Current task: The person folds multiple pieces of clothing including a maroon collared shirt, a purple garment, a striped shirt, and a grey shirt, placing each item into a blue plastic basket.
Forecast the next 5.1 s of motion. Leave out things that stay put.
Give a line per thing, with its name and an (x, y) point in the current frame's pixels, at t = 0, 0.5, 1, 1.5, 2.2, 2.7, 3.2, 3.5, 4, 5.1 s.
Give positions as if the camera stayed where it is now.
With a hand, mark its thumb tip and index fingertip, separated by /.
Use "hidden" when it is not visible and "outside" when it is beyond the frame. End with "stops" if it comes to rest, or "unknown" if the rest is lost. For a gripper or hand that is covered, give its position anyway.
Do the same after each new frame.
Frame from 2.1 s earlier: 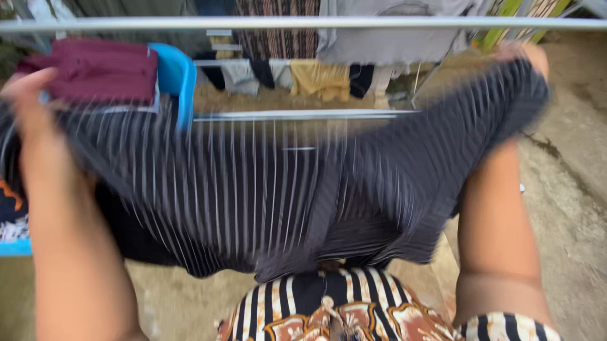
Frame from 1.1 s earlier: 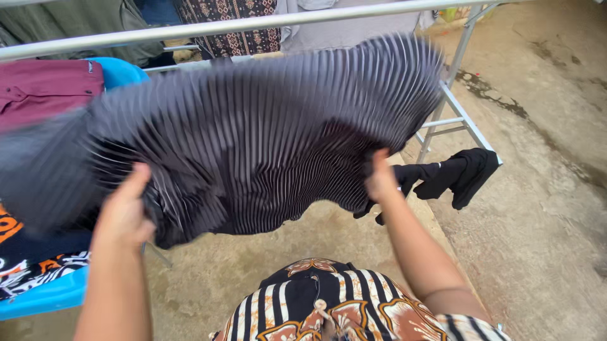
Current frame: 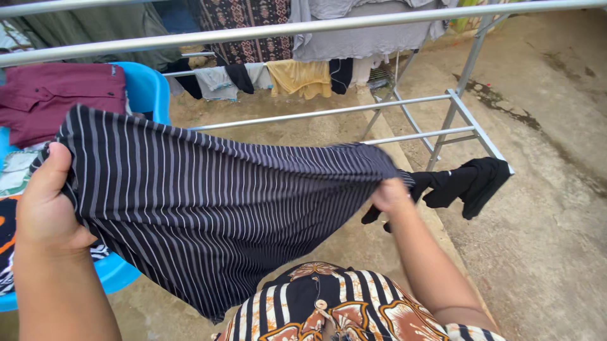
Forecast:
black striped shirt: (218, 204) (283, 155) (289, 121) (296, 193) (288, 175) (262, 156) (103, 249) outside (55, 268) (31, 218)
left hand: (59, 147)/(91, 138) (78, 94)/(83, 101) (66, 65)/(72, 61) (76, 141)/(74, 132) (272, 39)/(253, 67) (177, 30)/(127, 39) outside outside outside (72, 254)/(38, 215)
right hand: (376, 161)/(365, 153) (459, 53)/(452, 58) (492, 47)/(497, 50) outside/(600, 74) (303, 183)/(299, 142) (350, 168)/(360, 155) (174, 73)/(159, 46) (51, 95)/(33, 83) (180, 253)/(179, 245) (152, 166)/(169, 143)

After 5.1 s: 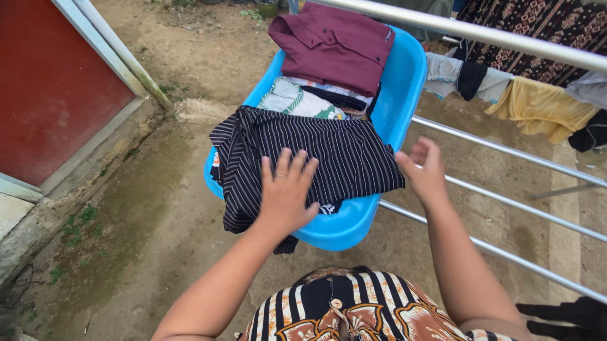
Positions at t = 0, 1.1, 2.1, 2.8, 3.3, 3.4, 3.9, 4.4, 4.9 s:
black striped shirt: (303, 161) (240, 98) (241, 165) (360, 95) (336, 30) (336, 40) (346, 32) (347, 38) (348, 60)
left hand: (313, 207)/(311, 163) (237, 186)/(207, 167) (188, 179)/(219, 141) (294, 90)/(323, 73) (273, 34)/(283, 27) (274, 42)/(282, 37) (329, 40)/(301, 21) (365, 57)/(347, 34) (463, 109)/(461, 76)
right hand: (396, 157)/(418, 140) (301, 65)/(256, 36) (356, 216)/(290, 224) (434, 115)/(413, 105) (383, 42)/(382, 28) (384, 38)/(376, 38) (376, 41)/(399, 11) (373, 63)/(378, 43) (455, 146)/(456, 132)

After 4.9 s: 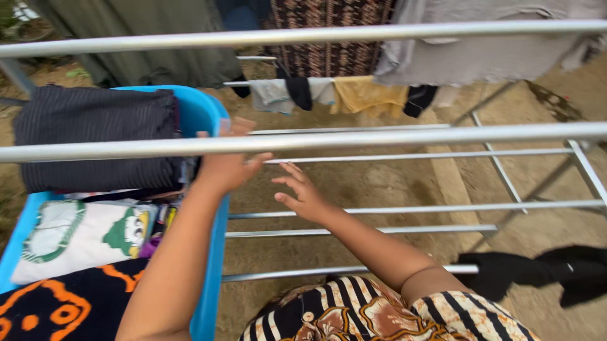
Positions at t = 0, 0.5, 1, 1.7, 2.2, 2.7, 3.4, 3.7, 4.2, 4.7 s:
light grey T-shirt: (488, 45) (488, 45) (488, 45) outside (579, 193) (356, 319) (317, 326) outside outside outside
left hand: (264, 159)/(248, 124) (361, 300)/(361, 262) (360, 297)/(353, 264) (384, 244)/(379, 233) (390, 198)/(422, 198) outside outside outside (192, 305)/(190, 301) (300, 247)/(303, 232)
right hand: (277, 197)/(274, 180) (372, 304)/(372, 275) (389, 263)/(385, 246) (482, 0)/(459, 8) (421, 246)/(406, 227) (395, 328)/(379, 319) (263, 262)/(239, 257) (303, 239)/(296, 227) (592, 192)/(600, 190) (530, 328)/(522, 293)

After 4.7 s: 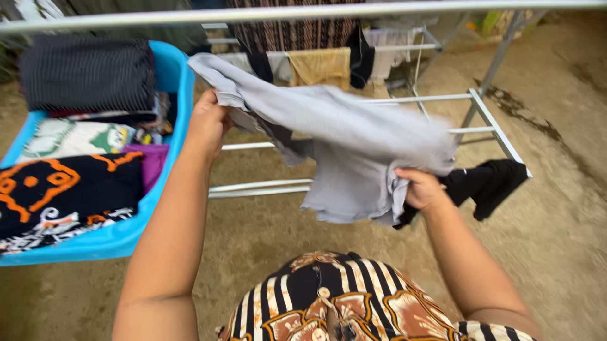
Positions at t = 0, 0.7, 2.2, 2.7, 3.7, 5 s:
light grey T-shirt: (341, 137) (335, 176) (376, 149) (378, 145) (444, 119) outside
left hand: (231, 100)/(233, 93) (201, 175)/(206, 177) (272, 192)/(272, 190) (265, 185)/(268, 184) (365, 60)/(369, 43) outside
right hand: (398, 168)/(395, 150) (421, 197)/(426, 191) (441, 193)/(456, 189) (441, 194)/(450, 194) outside outside

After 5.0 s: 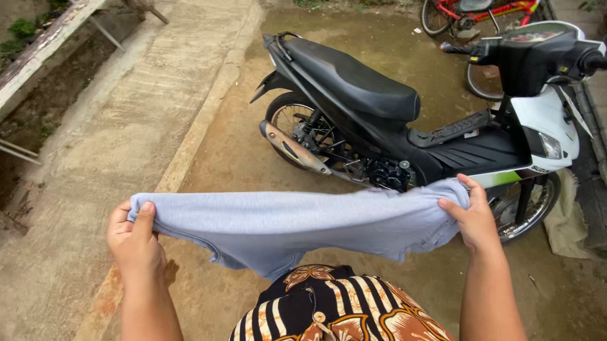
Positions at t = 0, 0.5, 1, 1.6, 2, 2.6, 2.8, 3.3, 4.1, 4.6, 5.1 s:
light grey T-shirt: (299, 223) (335, 136) outside (345, 63) (347, 42) (360, 71) (361, 71) (367, 24) (350, 68) (347, 58) (355, 59)
left hand: (146, 204)/(141, 199) (234, 42)/(232, 42) outside (274, 73)/(280, 70) (289, 28)/(292, 23) (332, 46)/(319, 38) (333, 48)/(324, 42) (329, 5)/outside (290, 55)/(289, 51) (288, 30)/(283, 30) (338, 57)/(334, 55)
right hand: (437, 200)/(450, 176) (459, 109)/(457, 102) outside (408, 113)/(410, 107) (415, 91)/(418, 89) (410, 91)/(414, 85) (408, 94)/(415, 89) (422, 61)/(427, 57) (387, 81)/(395, 71) (316, 62)/(325, 48) (322, 65)/(325, 54)

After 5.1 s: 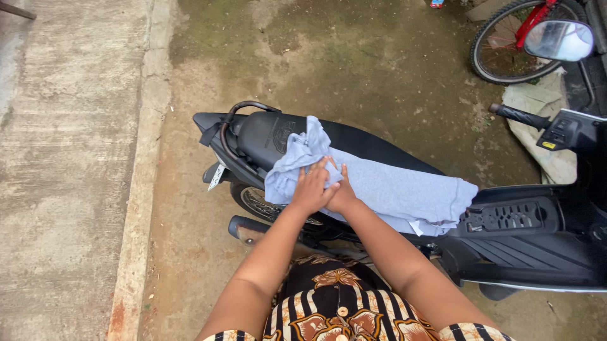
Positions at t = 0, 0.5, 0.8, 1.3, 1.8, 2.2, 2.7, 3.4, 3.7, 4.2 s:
light grey T-shirt: (365, 185) (371, 189) (372, 188) (327, 177) (325, 179) (328, 176) (359, 275) outside outside hidden
left hand: (338, 188)/(330, 179) (346, 187)/(336, 161) (343, 199)/(333, 173) (318, 223)/(315, 206) (330, 185)/(315, 147) (350, 207)/(318, 176) (320, 279)/(345, 256) outside outside unknown
right hand: (311, 194)/(311, 166) (444, 216)/(425, 226) (450, 210)/(450, 208) (307, 202)/(311, 189) (341, 187)/(350, 164) (369, 188)/(369, 175) outside outside outside unknown

